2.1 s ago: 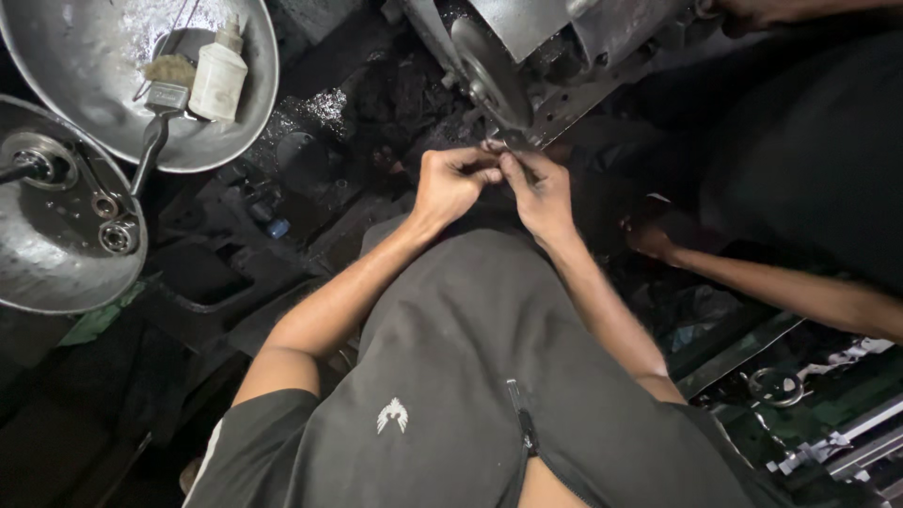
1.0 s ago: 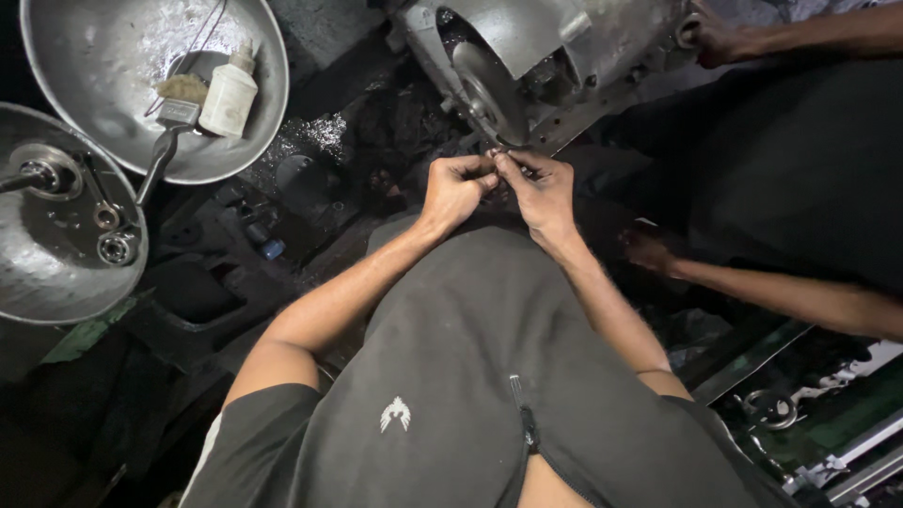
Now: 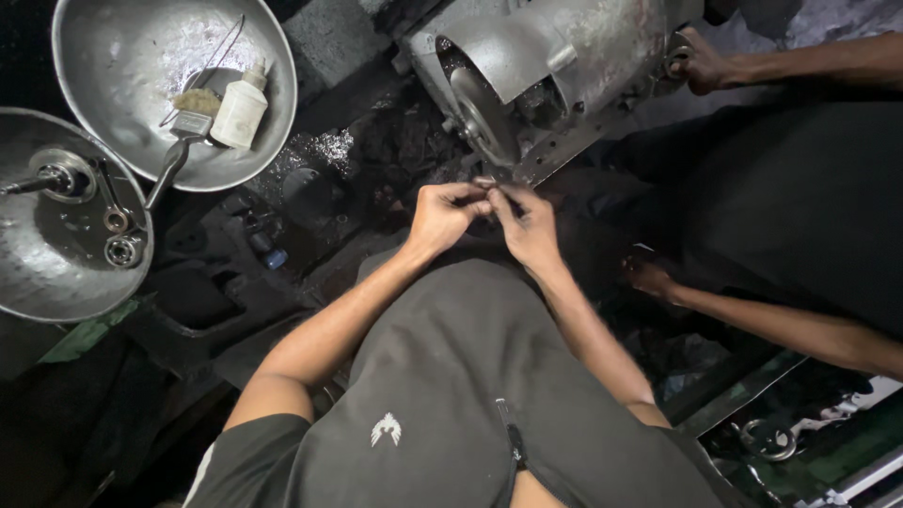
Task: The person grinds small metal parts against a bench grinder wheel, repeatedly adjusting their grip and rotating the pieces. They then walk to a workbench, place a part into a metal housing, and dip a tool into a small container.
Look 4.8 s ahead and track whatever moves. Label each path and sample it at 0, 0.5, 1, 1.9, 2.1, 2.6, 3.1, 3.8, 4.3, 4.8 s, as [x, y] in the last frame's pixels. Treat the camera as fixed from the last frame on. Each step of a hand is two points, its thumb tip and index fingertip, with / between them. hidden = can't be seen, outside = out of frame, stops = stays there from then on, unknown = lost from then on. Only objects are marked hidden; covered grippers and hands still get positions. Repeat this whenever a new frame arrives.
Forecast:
engine valve with a shiny head: [488, 183] [496, 171] [499, 171] [493, 183] [489, 176] [491, 173] [500, 175] [499, 201] [517, 195] [523, 173]
left hand: [488, 201]/[491, 190] [495, 186]/[497, 187] [504, 180]/[505, 188] [499, 208]/[496, 198] [486, 197]/[484, 189] [485, 189]/[488, 178] [499, 191]/[505, 195] [480, 183]/[475, 169] [504, 187]/[505, 188] [520, 167]/[523, 166]
right hand: [493, 191]/[486, 182] [496, 178]/[489, 171] [500, 177]/[499, 169] [503, 193]/[496, 183] [496, 186]/[488, 178] [495, 179]/[491, 173] [503, 182]/[506, 176] [500, 208]/[510, 199] [511, 206]/[522, 184] [534, 178]/[536, 169]

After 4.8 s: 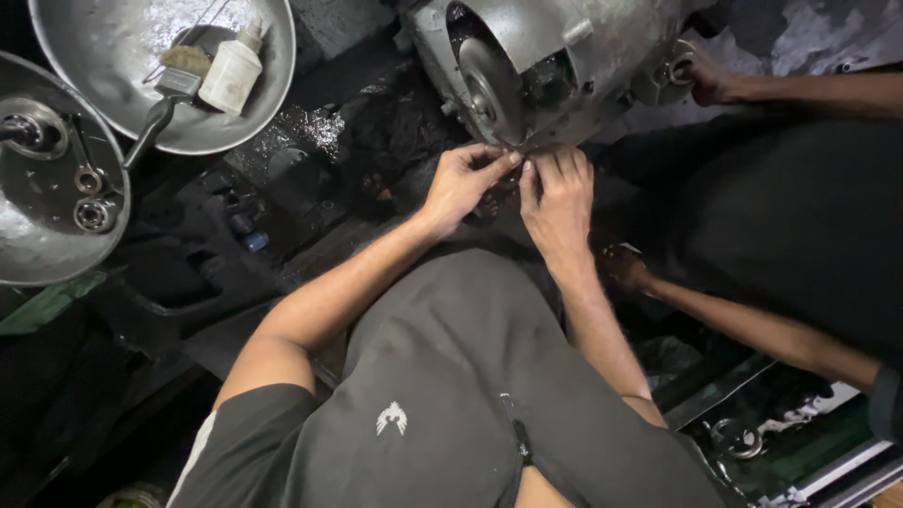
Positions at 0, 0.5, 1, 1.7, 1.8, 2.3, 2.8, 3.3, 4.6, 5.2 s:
engine valve with a shiny head: [519, 161] [519, 164] [521, 160] [520, 161] [521, 160] [528, 166] [523, 152] [518, 154] [408, 249] [314, 303]
left hand: [517, 154]/[520, 154] [511, 153]/[514, 154] [514, 147]/[518, 148] [513, 147]/[515, 147] [513, 146]/[517, 146] [516, 159]/[517, 158] [510, 147]/[512, 147] [511, 152]/[511, 147] [405, 260]/[397, 247] [297, 306]/[303, 297]
right hand: [530, 166]/[533, 157] [534, 160]/[536, 153] [527, 154]/[537, 142] [526, 160]/[532, 150] [525, 157]/[530, 147] [534, 153]/[527, 158] [528, 144]/[519, 151] [522, 157]/[525, 142] [423, 240]/[406, 234] [131, 187]/[107, 191]

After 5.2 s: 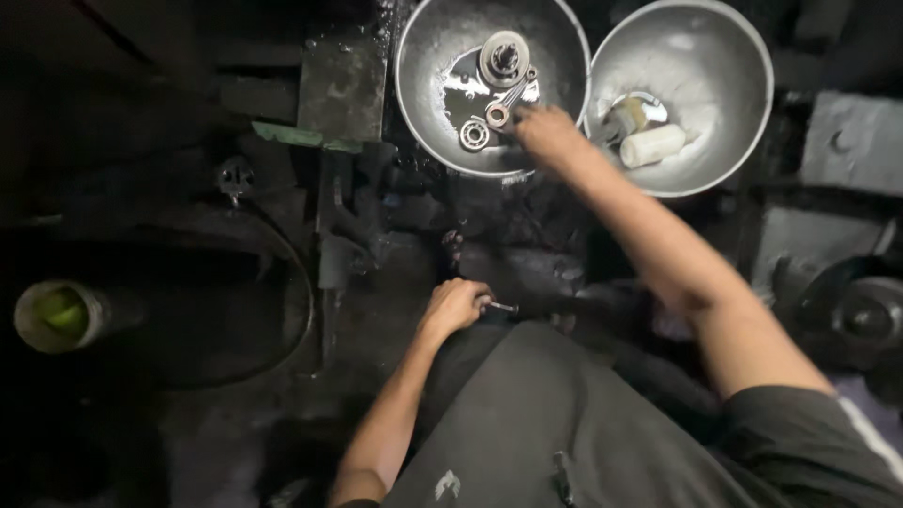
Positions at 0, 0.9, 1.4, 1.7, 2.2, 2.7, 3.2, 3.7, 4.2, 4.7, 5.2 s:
engine valve with a shiny head: [501, 306] [517, 379] [545, 502] outside outside outside hidden hidden hidden outside outside
dark engine valve: hidden [606, 383] [676, 483] outside outside outside outside outside outside outside outside
left hand: [488, 298]/[494, 294] [511, 367]/[513, 365] [555, 494]/[546, 491] outside outside outside outside outside outside/[636, 504] outside outside
right hand: [510, 141]/[488, 128] [617, 406]/[613, 400] outside outside outside outside outside outside outside outside outside

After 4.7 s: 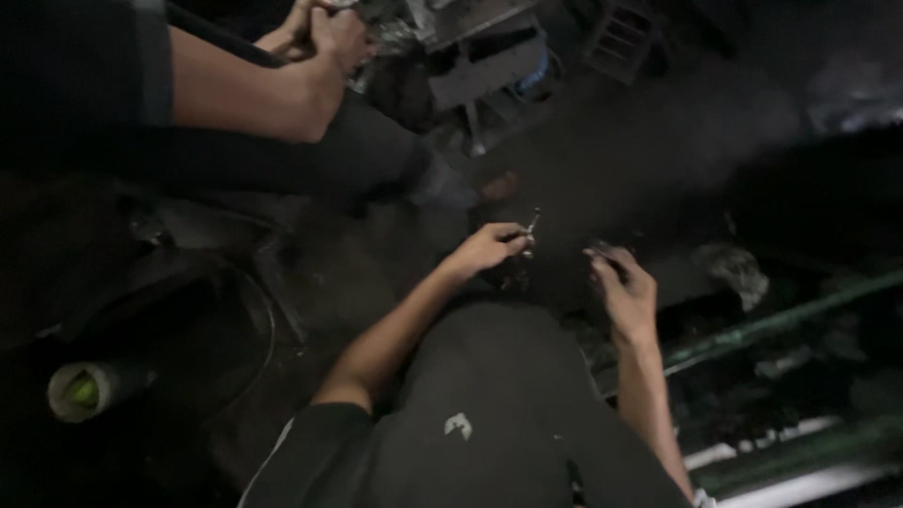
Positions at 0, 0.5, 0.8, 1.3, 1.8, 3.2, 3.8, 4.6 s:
engine valve with a shiny head: [533, 223] [606, 184] [674, 78] outside outside outside outside outside
dark engine valve: [595, 254] [653, 255] [718, 176] outside hidden hidden hidden hidden
left hand: [533, 237]/[541, 238] [614, 195]/[621, 194] [681, 88]/[692, 80] outside outside outside outside outside
right hand: [597, 260]/[592, 254] [673, 244]/[662, 239] [731, 165]/[724, 164] outside [850, 150]/[837, 167] outside outside outside

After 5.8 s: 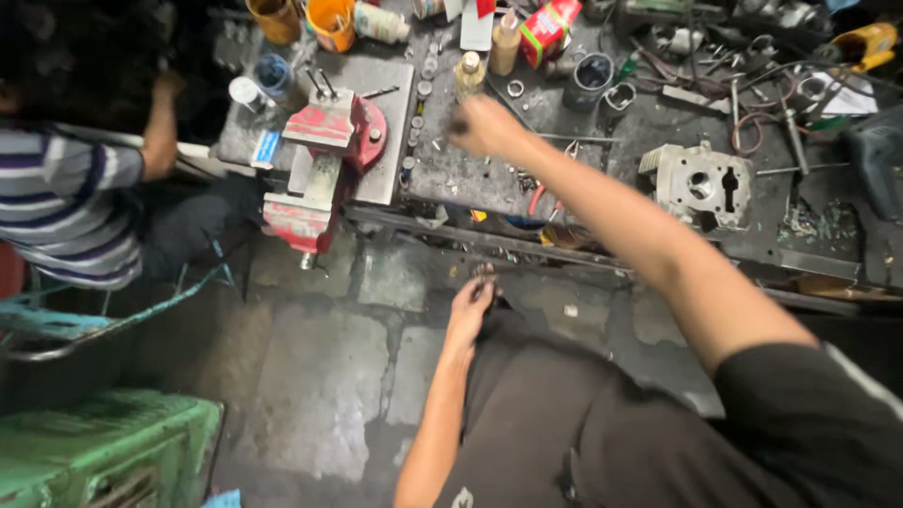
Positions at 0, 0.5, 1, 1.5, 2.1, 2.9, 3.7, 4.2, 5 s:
engine valve with a shiny head: [483, 277] [501, 211] [612, 185] [738, 197] [799, 180] [718, 220] [702, 232] [701, 235] [703, 243]
dark engine valve: [459, 127] [391, 105] [391, 105] hidden hidden hidden hidden hidden hidden
aluminium cylinder head: [701, 186] [701, 186] [701, 186] [701, 186] [701, 186] [707, 225] [689, 236] [692, 241] [695, 241]
left hand: [498, 272]/[502, 261] [509, 216]/[516, 222] [610, 192]/[607, 207] [735, 203]/[732, 219] [693, 223]/[665, 201] [687, 259]/[643, 218] [679, 261]/[649, 263] [682, 267]/[656, 266] [683, 266]/[656, 259]
right hand: [438, 136]/[447, 129] [418, 95]/[413, 88] [639, 172]/[638, 145] [763, 220]/[794, 179] [810, 176]/[842, 149] [702, 233]/[723, 209] [692, 247]/[703, 231] [698, 267]/[699, 238] [786, 233]/[849, 193]

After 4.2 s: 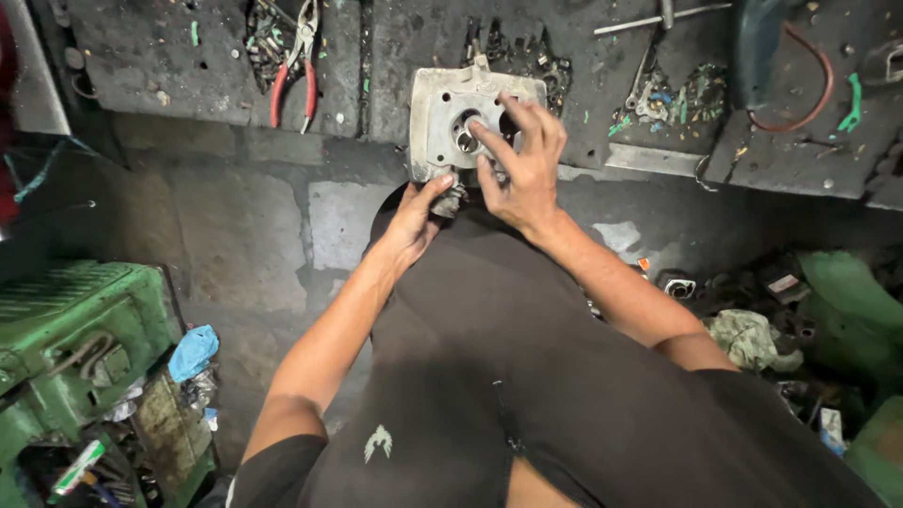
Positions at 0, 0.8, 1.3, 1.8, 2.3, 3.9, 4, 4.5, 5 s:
engine valve with a shiny head: [473, 127] [473, 138] [473, 138] [471, 140] [472, 138] [479, 42] [481, 39] outside outside
left hand: [455, 168]/[451, 154] [457, 166]/[450, 144] [452, 168]/[437, 136] [457, 173]/[432, 141] [453, 168]/[426, 133] [448, 163]/[446, 136] [445, 161]/[435, 134] [348, 146]/[345, 127] [363, 136]/[361, 116]
right hand: [480, 162]/[474, 128] [546, 138]/[591, 101] [481, 174]/[474, 130] [458, 210]/[447, 146] [484, 180]/[487, 115] [480, 55]/[467, 40] [494, 38]/[478, 22] unknown

